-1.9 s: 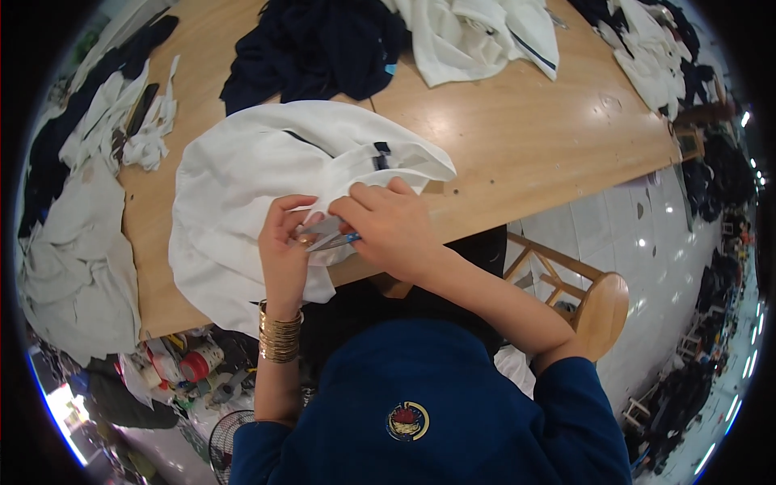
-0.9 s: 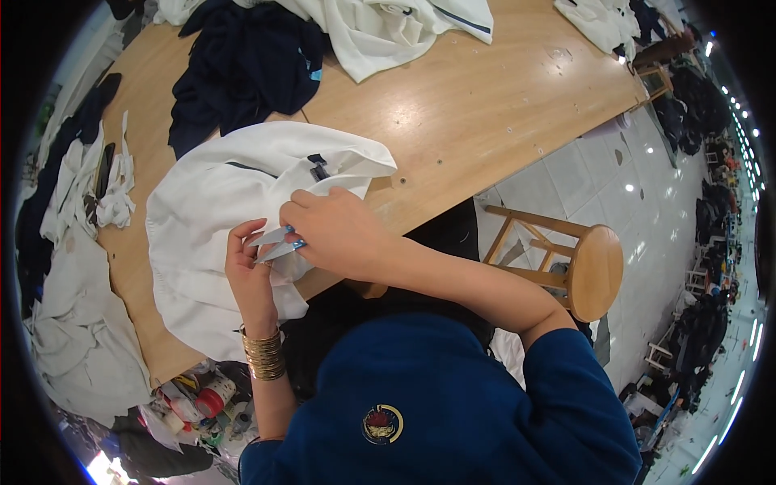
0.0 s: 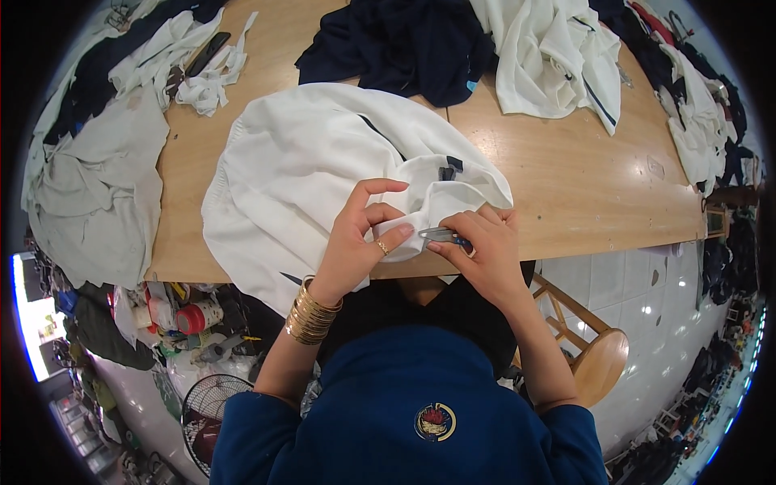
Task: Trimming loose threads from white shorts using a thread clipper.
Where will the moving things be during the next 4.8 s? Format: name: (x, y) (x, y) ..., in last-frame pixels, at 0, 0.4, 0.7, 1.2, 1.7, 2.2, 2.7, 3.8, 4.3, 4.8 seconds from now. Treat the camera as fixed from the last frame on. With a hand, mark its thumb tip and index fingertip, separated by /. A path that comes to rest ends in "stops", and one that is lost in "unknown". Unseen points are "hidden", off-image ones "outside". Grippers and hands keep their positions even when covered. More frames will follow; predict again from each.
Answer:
white shorts with navy trim: (327, 176) (327, 177) (325, 178) (324, 179) (320, 182) (289, 181) (330, 176) (467, 185) (541, 223) (548, 162)
blue thread clipper: (446, 238) (445, 237) (452, 235) (454, 240) (470, 231) (547, 176) (459, 208) (660, 258) stops
left hand: (408, 229)/(401, 190) (406, 231)/(399, 187) (403, 227)/(398, 185) (408, 230)/(404, 178) (404, 224)/(396, 172) (405, 147)/(411, 118) (275, 130)/(245, 101) (515, 50)/outside (552, 48)/(541, 8) outside
right hand: (431, 246)/(448, 231) (431, 246)/(448, 231) (436, 244)/(450, 227) (433, 252)/(450, 233) (441, 239)/(453, 224) (528, 169)/(524, 170) (464, 207)/(454, 188) (505, 104)/(498, 62) (661, 155)/(651, 129) (716, 153)/(704, 125)

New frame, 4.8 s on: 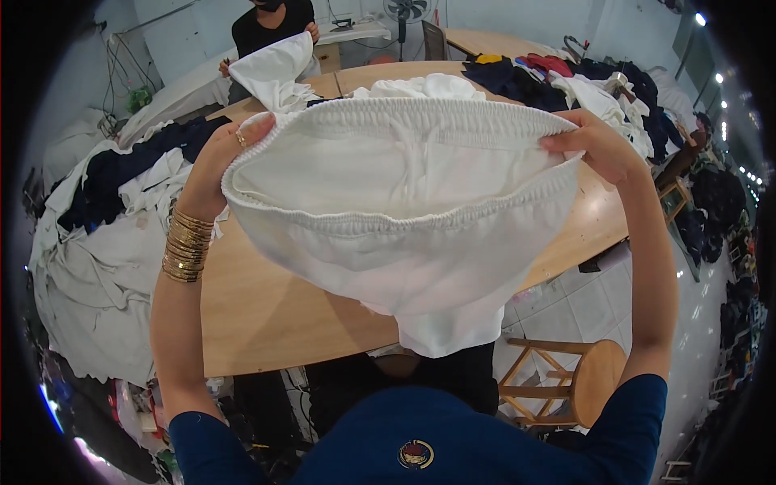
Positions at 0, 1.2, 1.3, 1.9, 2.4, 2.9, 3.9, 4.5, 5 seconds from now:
white shorts with navy trim: (406, 224) (374, 185) (374, 188) (409, 199) (378, 165) (409, 205) (381, 196) (371, 173) (369, 210)
left hand: (266, 121)/(282, 131) (224, 120)/(247, 114) (221, 122)/(244, 114) (361, 127)/(370, 119) (208, 103)/(230, 106) (312, 155)/(308, 113) (223, 115)/(247, 131) (206, 90)/(225, 93) (256, 154)/(276, 162)
right hand: (543, 145)/(532, 134) (546, 113)/(527, 99) (547, 106)/(529, 89) (460, 88)/(447, 85) (562, 101)/(542, 97) (513, 120)/(491, 115) (563, 128)/(540, 121) (558, 93)/(543, 88) (534, 141)/(531, 147)

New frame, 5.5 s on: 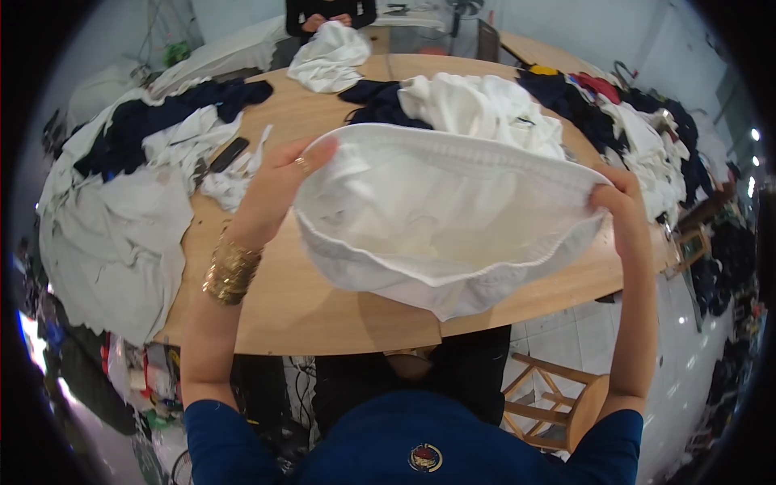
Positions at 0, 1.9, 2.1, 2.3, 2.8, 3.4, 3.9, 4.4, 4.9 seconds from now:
white shorts with navy trim: (446, 218) (469, 291) (465, 293) (463, 297) (461, 298) (443, 298) (434, 297) (434, 295) (461, 299)
left hand: (328, 139)/(345, 148) (444, 321)/(447, 284) (435, 333)/(438, 292) (434, 333)/(434, 294) (441, 332)/(442, 296) (408, 299)/(404, 289) (408, 305)/(387, 297) (406, 300)/(389, 294) (362, 282)/(363, 267)
right hand: (597, 197)/(586, 197) (517, 285)/(522, 273) (522, 291)/(524, 278) (522, 292)/(524, 281) (521, 287)/(523, 281) (489, 339)/(482, 326) (489, 349)/(492, 329) (491, 346)/(496, 326) (540, 317)/(554, 287)

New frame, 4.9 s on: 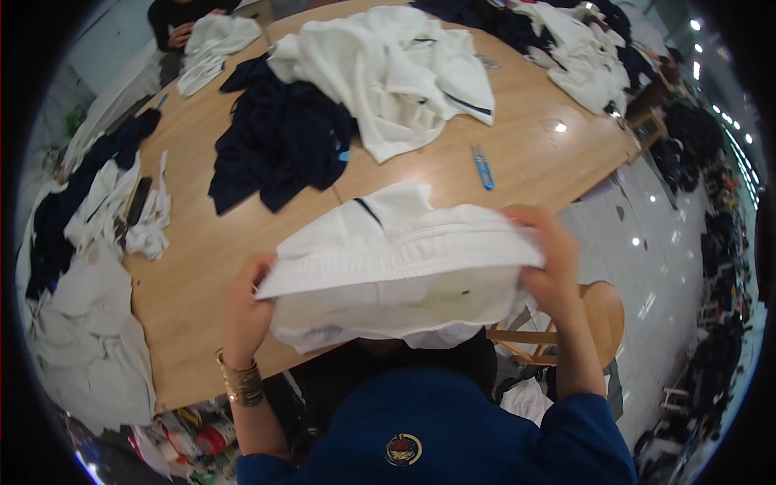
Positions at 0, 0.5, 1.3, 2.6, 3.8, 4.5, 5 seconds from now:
white shorts with navy trim: (394, 273) (408, 283) (394, 277) (385, 255) (381, 261) (386, 280) (382, 259)
left hand: (286, 288)/(281, 272) (366, 247)/(362, 252) (333, 229)/(328, 226) (296, 289)/(295, 261) (304, 317)/(288, 294) (390, 316)/(397, 301) (364, 288)/(367, 265)
right hand: (498, 265)/(504, 226) (466, 256)/(465, 245) (467, 275)/(471, 240) (465, 188)/(458, 186) (447, 263)/(458, 232) (411, 304)/(408, 271) (400, 318)/(393, 273)

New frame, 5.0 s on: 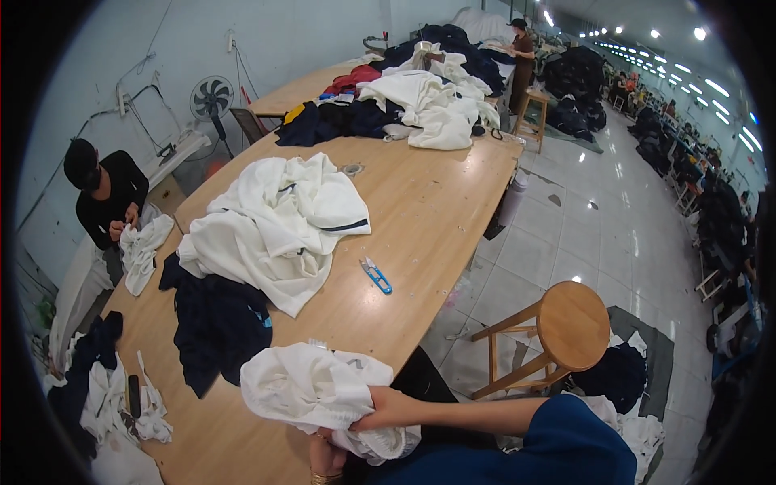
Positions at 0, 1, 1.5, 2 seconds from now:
white shorts with navy trim: (325, 394) (435, 141) (428, 200) (448, 223)
left hand: (323, 420)/(323, 400) (328, 423)/(311, 404) stops
right hand: (355, 433)/(336, 402) (455, 172)/(466, 130) (446, 231)/(457, 214) (438, 237)/(452, 218)

